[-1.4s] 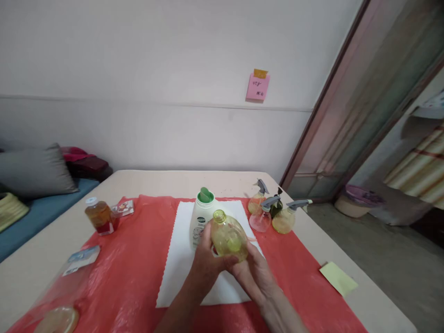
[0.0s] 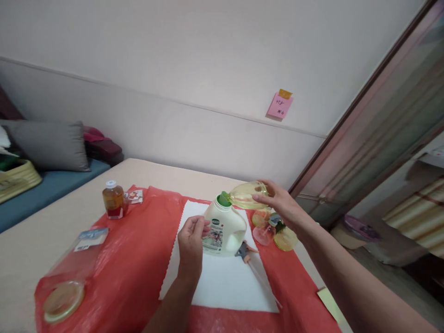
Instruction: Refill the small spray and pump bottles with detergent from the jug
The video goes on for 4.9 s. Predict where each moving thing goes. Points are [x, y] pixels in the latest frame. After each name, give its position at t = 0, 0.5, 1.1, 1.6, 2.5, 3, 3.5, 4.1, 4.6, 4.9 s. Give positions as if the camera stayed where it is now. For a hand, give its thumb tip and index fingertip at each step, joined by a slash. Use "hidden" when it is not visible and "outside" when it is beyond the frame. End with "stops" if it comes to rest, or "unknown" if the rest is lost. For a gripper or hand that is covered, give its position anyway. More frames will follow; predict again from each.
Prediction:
smooth yellow translucent bottle: [248, 195] [246, 188] [246, 185] [242, 183] [251, 192] [240, 240] [233, 237] [244, 262] [243, 260] [246, 256]
grey spray head with peach trigger and collar: [243, 251] [243, 251] [243, 251] [243, 251] [243, 251] [245, 249] [246, 248] [331, 232] [325, 231] [287, 236]
left hand: [202, 217]/[205, 220] [202, 217]/[204, 221] [201, 216]/[204, 221] [202, 215]/[204, 219] [206, 217]/[205, 220] [249, 251]/[233, 221] [247, 247]/[228, 221] [248, 279]/[239, 248] [244, 275]/[240, 244] [246, 270]/[245, 237]
right hand: [253, 194]/[254, 182] [248, 187]/[251, 172] [247, 186]/[249, 167] [244, 191]/[237, 165] [252, 202]/[253, 176] [257, 246]/[247, 230] [244, 250]/[246, 250] [317, 236]/[311, 235] [304, 237]/[299, 236] [275, 252]/[266, 237]

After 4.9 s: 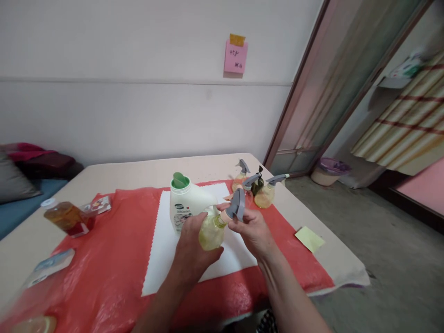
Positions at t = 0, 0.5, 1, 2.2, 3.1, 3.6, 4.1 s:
smooth yellow translucent bottle: [212, 232] [207, 232] [204, 229] [201, 230] [203, 228] [217, 222] [220, 226]
grey spray head with peach trigger and collar: [236, 203] [230, 208] [231, 206] [242, 203] [241, 203] [249, 196] [251, 196]
left hand: [214, 246]/[207, 214] [208, 240]/[205, 214] [208, 235]/[198, 211] [205, 231]/[185, 218] [186, 230]/[178, 213] [218, 240]/[200, 211] [214, 229]/[203, 214]
right hand: [227, 223]/[221, 210] [218, 224]/[216, 213] [217, 215]/[214, 208] [233, 213]/[228, 205] [237, 207]/[226, 204] [245, 201]/[237, 200] [247, 201]/[239, 201]

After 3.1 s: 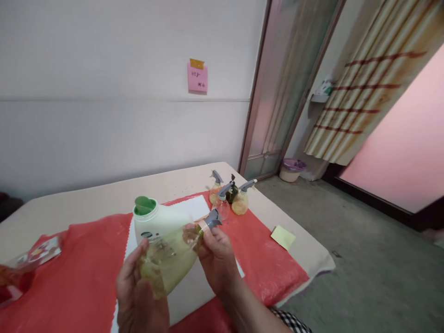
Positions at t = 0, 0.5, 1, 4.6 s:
smooth yellow translucent bottle: [170, 259] [185, 249] [193, 251] [108, 259]
grey spray head with peach trigger and collar: [212, 219] [220, 211] [224, 209] [91, 240]
ribbed yellow translucent bottle: [240, 203] [240, 203] [240, 203] [217, 228]
left hand: [149, 266]/[141, 246] [188, 268]/[168, 238] [184, 256]/[175, 238] [214, 274]/[180, 246]
right hand: [205, 226]/[194, 224] [213, 218]/[207, 217] [215, 218]/[209, 218] [230, 206]/[227, 195]

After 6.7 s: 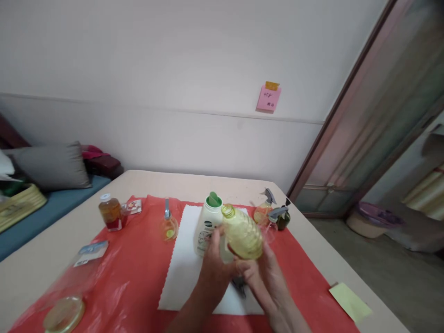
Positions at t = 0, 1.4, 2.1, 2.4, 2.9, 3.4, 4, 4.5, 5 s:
ribbed yellow translucent bottle: [242, 235] [235, 185] [226, 181] [230, 184] [238, 236] [217, 229] [249, 264] [250, 260] [243, 255]
grey spray head with pale green trigger and collar: [240, 284] [240, 284] [240, 284] [240, 284] [240, 284] [236, 276] [370, 230] [285, 227] [274, 226]
left hand: [247, 261]/[226, 225] [207, 230]/[209, 231] [204, 229]/[207, 231] [207, 230]/[209, 232] [236, 245]/[229, 227] [229, 246]/[209, 212] [253, 287]/[244, 248] [254, 280]/[242, 239] [238, 270]/[236, 235]
right hand: [259, 238]/[243, 230] [238, 181]/[245, 167] [228, 188]/[227, 162] [234, 193]/[235, 165] [251, 249]/[250, 234] [244, 274]/[238, 278] [361, 236]/[355, 238] [285, 243]/[277, 229] [269, 241]/[266, 228]

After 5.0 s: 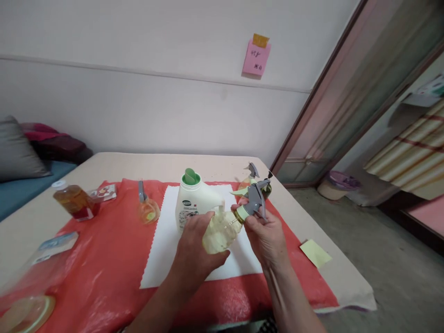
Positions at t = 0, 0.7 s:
grey spray head with pale green trigger and collar: [254, 200] [271, 201]
left hand: [217, 246]/[214, 213] [199, 217]/[211, 220]
right hand: [247, 216]/[244, 203] [266, 208]/[263, 202]

